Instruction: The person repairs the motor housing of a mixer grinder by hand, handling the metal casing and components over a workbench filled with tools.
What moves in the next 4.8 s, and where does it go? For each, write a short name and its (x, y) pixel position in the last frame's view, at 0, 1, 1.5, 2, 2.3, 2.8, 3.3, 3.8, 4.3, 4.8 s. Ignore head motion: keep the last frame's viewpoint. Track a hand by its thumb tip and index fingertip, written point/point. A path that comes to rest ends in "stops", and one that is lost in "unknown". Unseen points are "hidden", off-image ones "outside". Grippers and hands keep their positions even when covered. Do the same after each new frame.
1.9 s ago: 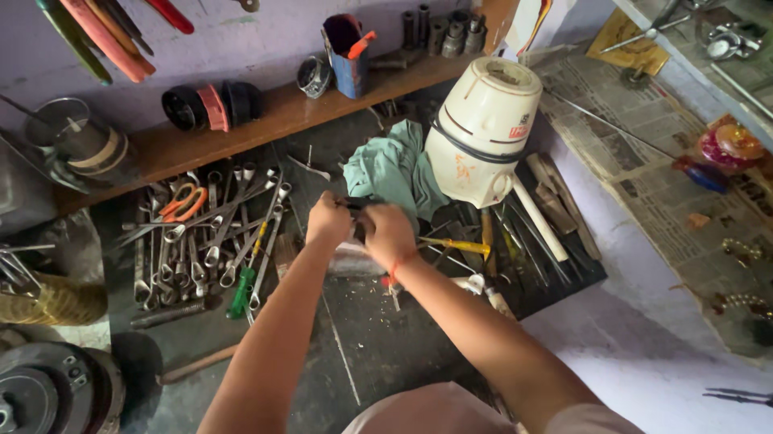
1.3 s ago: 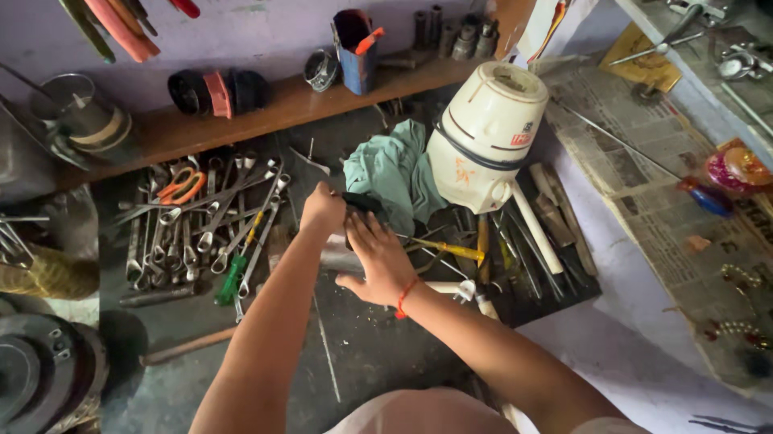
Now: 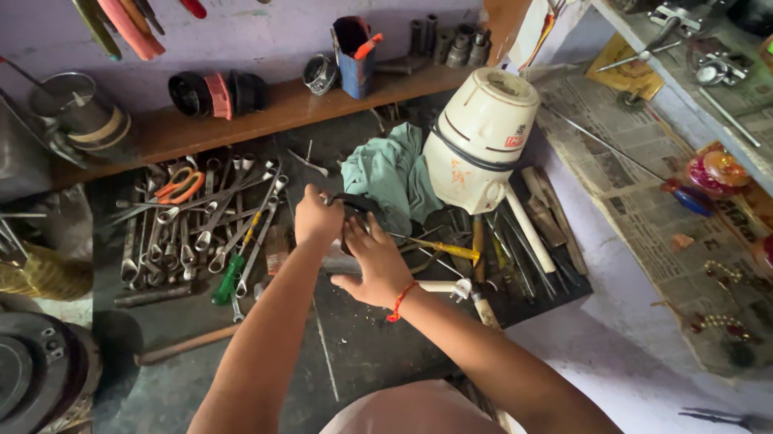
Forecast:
small dark piece of sandpaper: (354, 222) (354, 221) (351, 211) (341, 219) (345, 213) (350, 224) (350, 230) (352, 218) (340, 206) (339, 203)
left hand: (337, 201)/(322, 197) (336, 196)/(322, 196) (280, 185)/(277, 175) (290, 190)/(281, 181) (282, 198)/(270, 189) (254, 193)/(232, 185) (335, 206)/(324, 213) (335, 204)/(329, 217) stops
right hand: (339, 276)/(348, 227) (351, 222)/(346, 207) (353, 210)/(347, 206) (342, 213)/(335, 210) (348, 208)/(342, 204) (342, 217)/(341, 209) (345, 228)/(340, 215) (344, 212)/(344, 216) (335, 196)/(345, 202) (333, 189)/(347, 198)

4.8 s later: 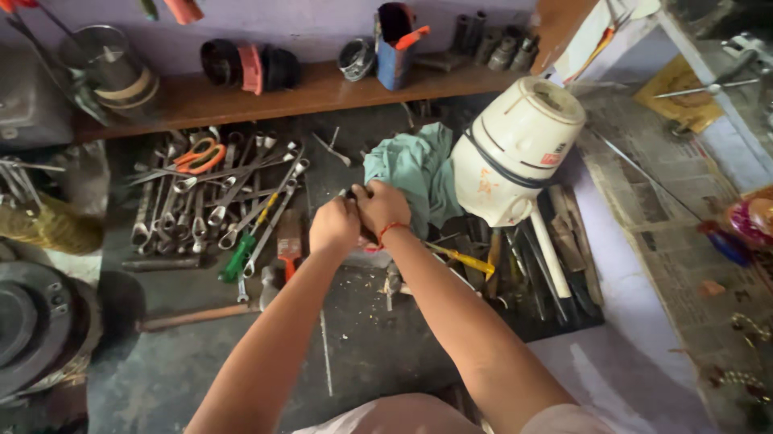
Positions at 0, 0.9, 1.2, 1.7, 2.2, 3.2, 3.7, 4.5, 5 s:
small dark piece of sandpaper: (359, 200) (366, 206) (355, 211) hidden hidden (367, 219) (376, 227) (393, 241) (367, 233)
right hand: (355, 185)/(368, 196) (366, 198)/(373, 207) (365, 177)/(369, 198) (363, 183)/(368, 203) (368, 183)/(373, 205) (364, 208)/(365, 208) (356, 268)/(353, 213) (382, 254)/(383, 232) (366, 225)/(368, 226)

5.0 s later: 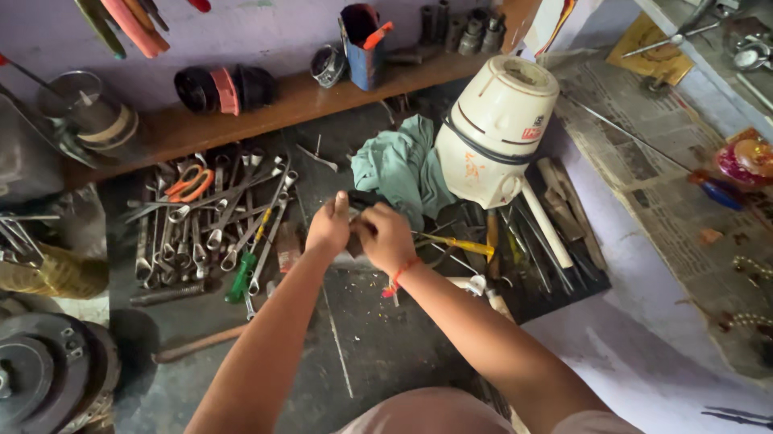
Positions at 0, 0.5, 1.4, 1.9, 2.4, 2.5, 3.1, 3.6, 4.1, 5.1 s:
steel mixer jar with black handle: (354, 231) (356, 232) (356, 233) (355, 235) (359, 239) (358, 237) (354, 238) (355, 248) stops
small dark piece of sandpaper: (360, 234) (361, 233) (362, 240) (365, 223) (368, 218) (364, 212) (361, 215) (375, 246) (362, 236) (356, 254)
right hand: (359, 225)/(360, 226) (360, 225)/(363, 227) (360, 238)/(359, 236) (363, 228)/(368, 228) (363, 217)/(365, 217) (360, 207)/(362, 210) (349, 214)/(357, 209) (357, 254)/(364, 233) (360, 234)/(365, 232) (355, 263)/(361, 261)

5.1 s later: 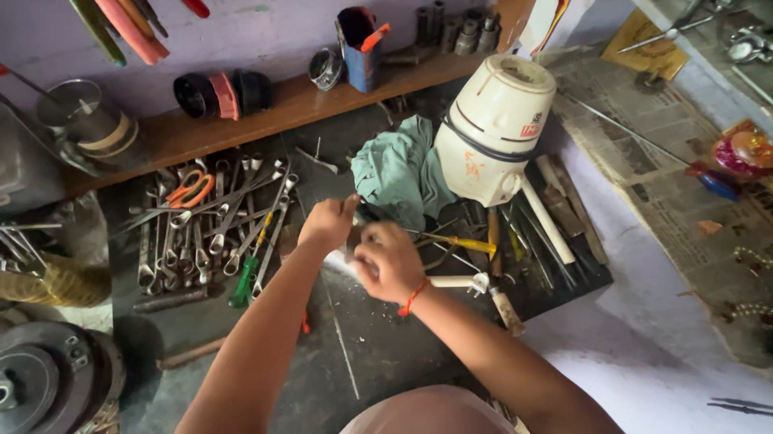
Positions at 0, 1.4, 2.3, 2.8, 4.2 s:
small dark piece of sandpaper: (358, 251) (353, 237) (356, 233) hidden (352, 233)
right hand: (357, 260)/(363, 258) (350, 235)/(356, 233) (353, 232)/(359, 231) (365, 251)/(368, 252) (353, 233)/(353, 234)

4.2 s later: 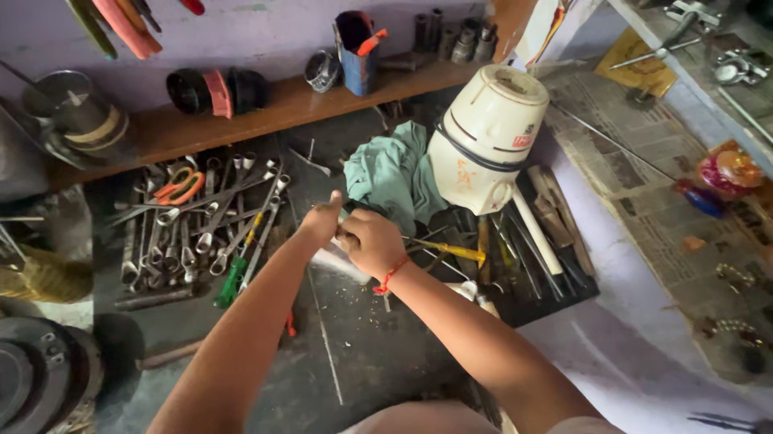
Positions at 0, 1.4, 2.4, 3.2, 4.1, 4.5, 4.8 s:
small dark piece of sandpaper: (345, 236) (345, 229) hidden (357, 223) (360, 243) (352, 248) (354, 241)
left hand: (340, 192)/(338, 212) (335, 202)/(344, 216) (339, 206)/(341, 221) (356, 220)/(347, 206) (337, 210)/(341, 222) (337, 210)/(347, 224) (332, 205)/(338, 221)
right hand: (346, 236)/(346, 237) (346, 230)/(346, 228) (365, 248)/(366, 249) (356, 231)/(359, 229) (360, 237)/(360, 233) (357, 247)/(354, 244) (356, 232)/(356, 229)

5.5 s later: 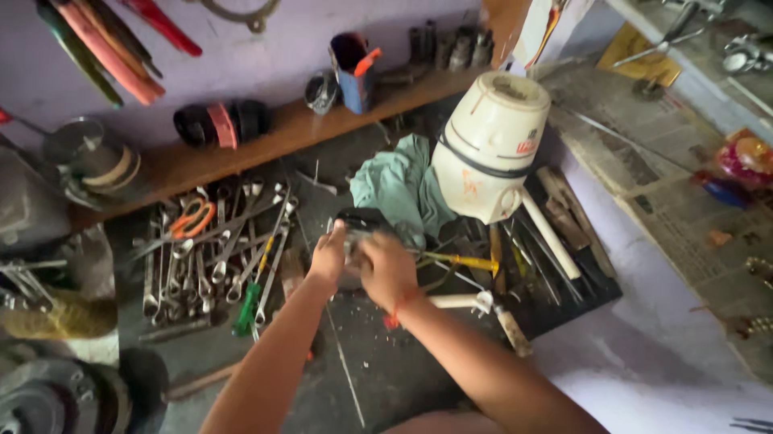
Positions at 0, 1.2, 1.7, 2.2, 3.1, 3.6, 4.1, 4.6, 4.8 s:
small dark piece of sandpaper: (362, 257) (352, 239) (357, 224) (356, 226) (354, 251) (363, 237) (372, 241) (363, 243) (358, 241)
right hand: (360, 251)/(362, 247) (356, 243)/(355, 241) (355, 225)/(353, 221) (350, 221)/(350, 221) (357, 249)/(357, 242) (361, 233)/(359, 232) (367, 236)/(364, 235) (358, 269)/(356, 237) (360, 257)/(356, 225)

